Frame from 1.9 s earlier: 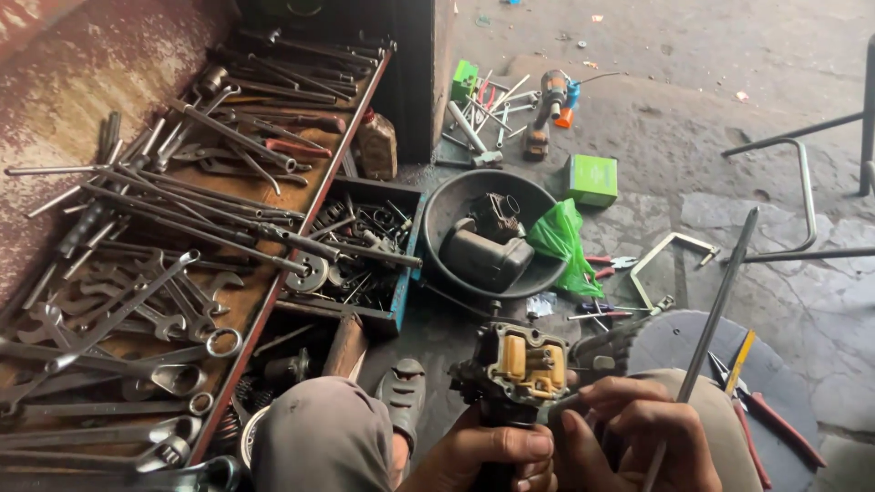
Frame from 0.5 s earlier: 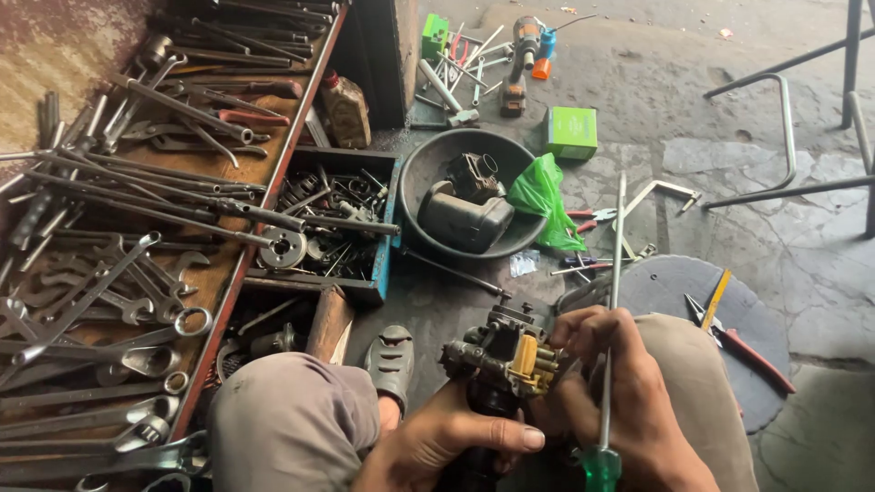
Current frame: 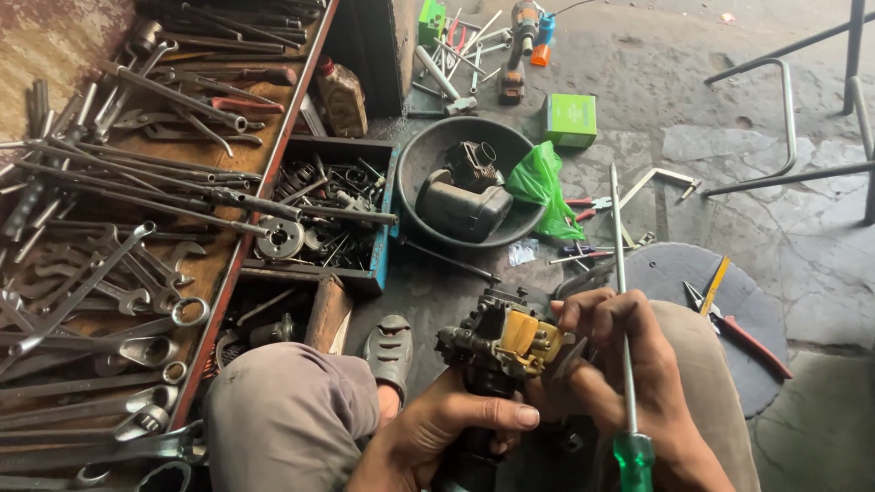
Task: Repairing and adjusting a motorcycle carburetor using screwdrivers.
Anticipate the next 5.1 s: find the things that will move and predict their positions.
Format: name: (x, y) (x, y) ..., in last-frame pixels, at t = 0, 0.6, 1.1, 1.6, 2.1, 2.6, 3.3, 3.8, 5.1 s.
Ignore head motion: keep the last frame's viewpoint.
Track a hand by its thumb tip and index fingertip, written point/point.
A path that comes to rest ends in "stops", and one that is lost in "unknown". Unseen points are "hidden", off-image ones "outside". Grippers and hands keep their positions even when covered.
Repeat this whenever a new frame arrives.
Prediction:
carburetor with black tube: (495, 362) (518, 362) (525, 370) (471, 340) (448, 330) stops
long green-handled screwdriver: (628, 348) (653, 353) (646, 342) (725, 302) (698, 328) (695, 327) stops
yellow carburetor float: (529, 342) (543, 338) (538, 345) (470, 300) (443, 288) stops
left hand: (527, 417)/(534, 388) (513, 362)/(554, 387) (514, 366)/(567, 392) (446, 322)/(550, 317) (410, 315)/(524, 300) (415, 315)/(529, 304) stops
right hand: (579, 371)/(600, 335) (587, 350)/(618, 323) (580, 345)/(603, 321) (816, 303)/(700, 246) (836, 296)/(733, 371) (812, 287)/(714, 362) (808, 280)/(712, 360) stops

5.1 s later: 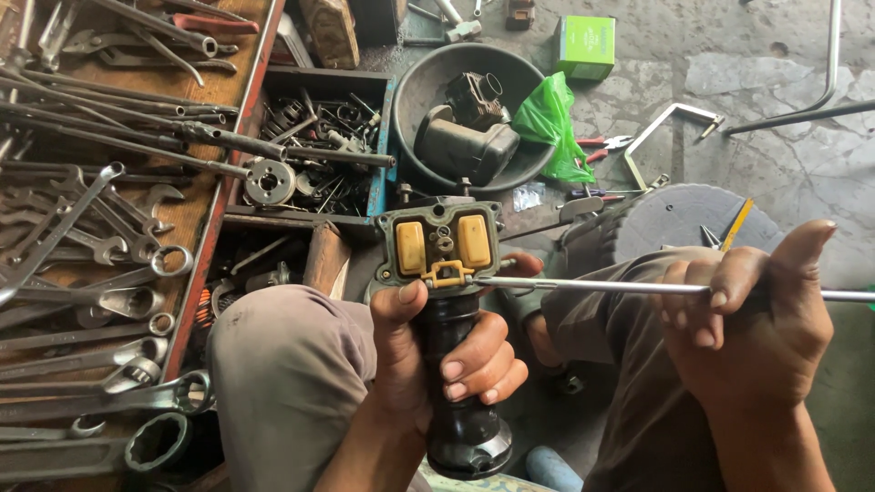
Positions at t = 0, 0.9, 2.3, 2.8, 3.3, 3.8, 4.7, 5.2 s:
carburetor with black tube: (446, 295) (443, 289) (428, 268) (428, 267) (428, 266) (425, 266) (505, 299) (504, 298)
long green-handled screwdriver: (704, 290) (702, 289) (636, 365) (623, 380) (616, 375) (620, 379) (650, 324) (648, 324)
yellow carburetor float: (443, 249) (446, 245) (446, 222) (450, 221) (451, 220) (448, 219) (528, 260) (527, 258)
left hand: (409, 281)/(532, 269) (464, 322)/(522, 303) (484, 272)/(467, 281) (482, 271)/(468, 272) (483, 270)/(470, 274) (481, 270)/(468, 271) (536, 345)/(551, 329) (535, 343)/(549, 324)
right hand: (837, 237)/(731, 326) (746, 285)/(698, 283) (608, 337)/(627, 363) (576, 347)/(616, 362) (576, 344)/(612, 362) (577, 347)/(611, 369) (560, 301)/(623, 308) (560, 298)/(621, 302)

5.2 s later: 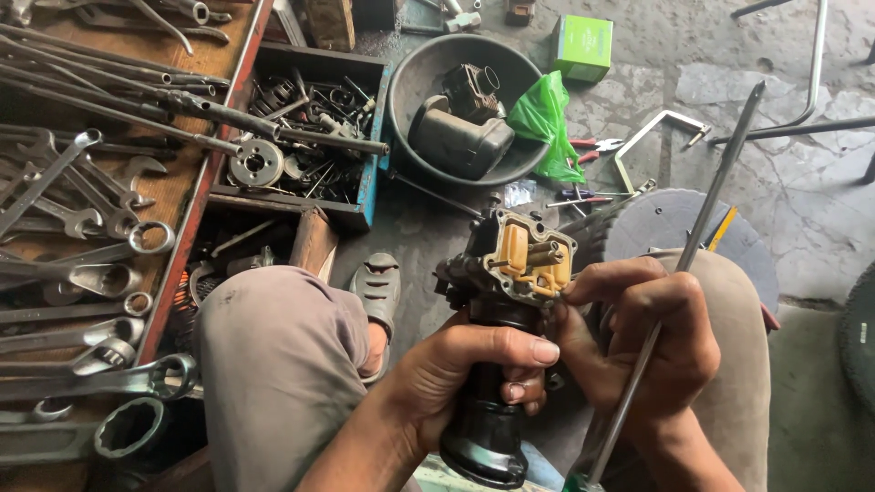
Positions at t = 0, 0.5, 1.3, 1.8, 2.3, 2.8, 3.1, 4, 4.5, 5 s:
carburetor with black tube: (506, 301) (509, 302) (508, 304) (503, 301) (502, 301) (504, 302) (507, 306) (494, 282) (544, 279) (554, 273)
long green-handled screwdriver: (654, 335) (655, 333) (656, 330) (662, 331) (669, 331) (673, 323) (691, 323) (733, 468) outside outside
yellow carburetor float: (533, 260) (536, 262) (536, 263) (532, 259) (529, 259) (531, 260) (535, 264) (499, 269) (550, 268) (559, 261)
left hand: (539, 350)/(551, 330) (541, 356)/(553, 332) (541, 354)/(552, 333) (535, 355)/(547, 336) (532, 354)/(542, 331) (531, 356)/(546, 333) (533, 362)/(540, 338) (515, 374)/(530, 338) (566, 349)/(566, 329) (574, 348)/(571, 325)
right hand: (562, 303)/(628, 311) (564, 302)/(628, 311) (564, 306)/(631, 316) (568, 303)/(636, 319) (565, 308)/(638, 318) (570, 310)/(644, 318) (589, 319)/(661, 319) (729, 422)/(752, 445) outside outside

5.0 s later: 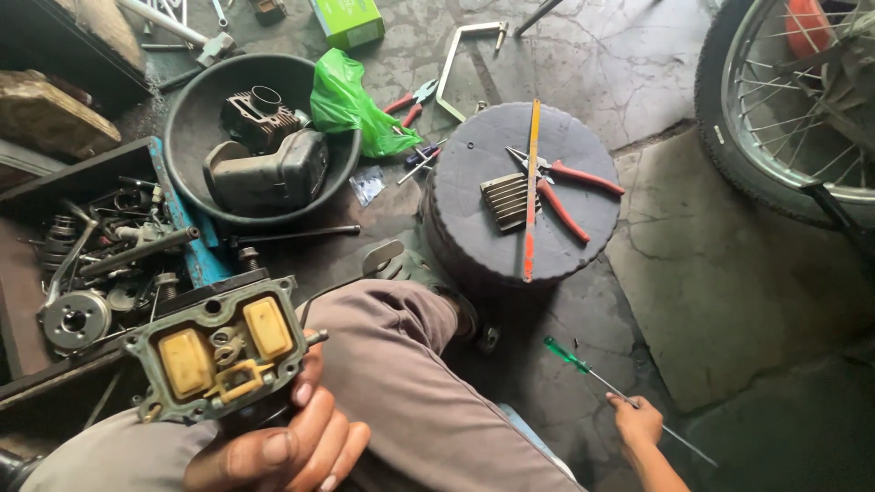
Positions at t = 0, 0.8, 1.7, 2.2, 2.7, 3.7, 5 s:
carburetor with black tube: (227, 369) (234, 365) (237, 365) (243, 371) (279, 374) (305, 417) (312, 387)
long green-handled screwdriver: (622, 396) (691, 399) (592, 336) (526, 380) hidden hidden hidden
yellow carburetor float: (228, 353) (219, 338) (212, 342) (208, 347) (108, 425) hidden (498, 295)
left hand: (272, 444)/(298, 394) (271, 414)/(295, 380) (273, 414)/(296, 380) (277, 415)/(299, 383) (317, 414)/(332, 387) (352, 489)/(371, 415) (353, 444)/(362, 416)
right hand: (608, 393)/(617, 407) (655, 366)/(632, 365) (586, 359)/(587, 374) (538, 434)/(545, 430) (539, 425)/(541, 412) (337, 426)/(336, 387) (547, 251)/(564, 252)

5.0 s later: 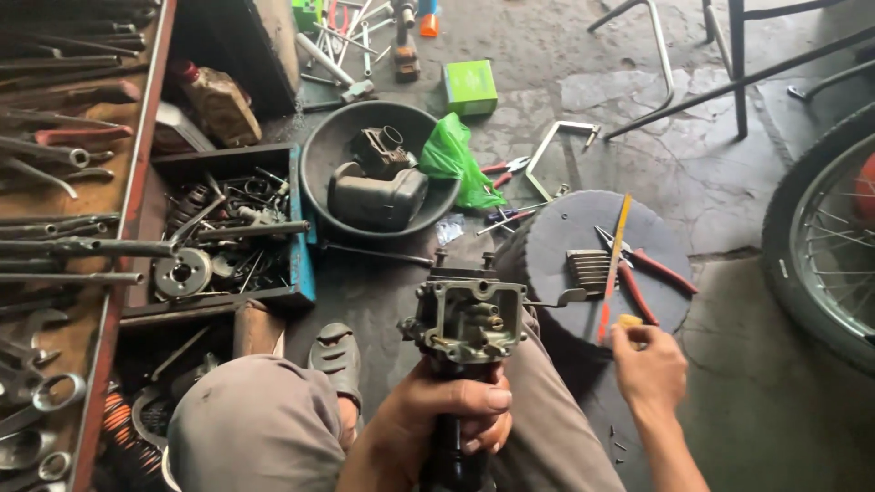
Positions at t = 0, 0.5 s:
right hand: (625, 323)/(639, 329) (717, 362)/(708, 377)

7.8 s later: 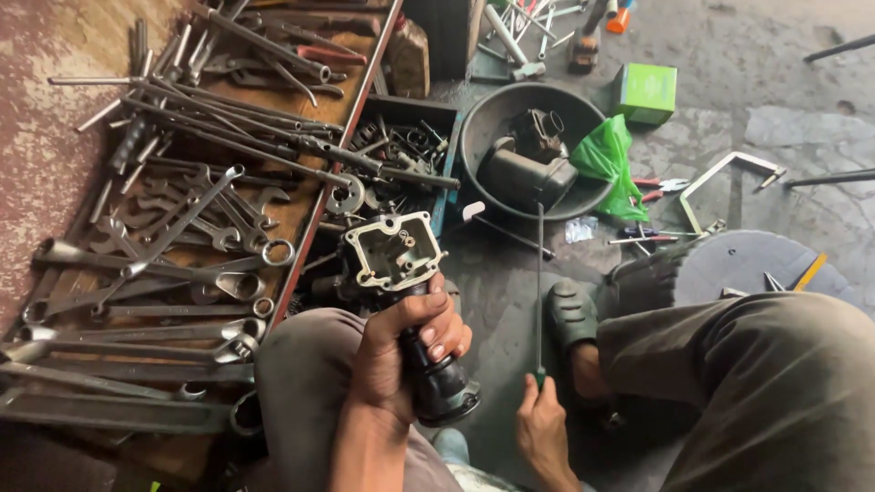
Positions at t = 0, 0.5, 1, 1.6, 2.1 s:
carburetor with black tube: (407, 290) (403, 284) (391, 290) (379, 290) (360, 293)
long green-handled screwdriver: hidden (530, 343) (479, 250) (479, 286) (473, 296)
left hand: (436, 297)/(437, 295) (431, 289)/(430, 294) (417, 288)/(417, 295) (401, 286)/(405, 286) (379, 284)/(383, 289)

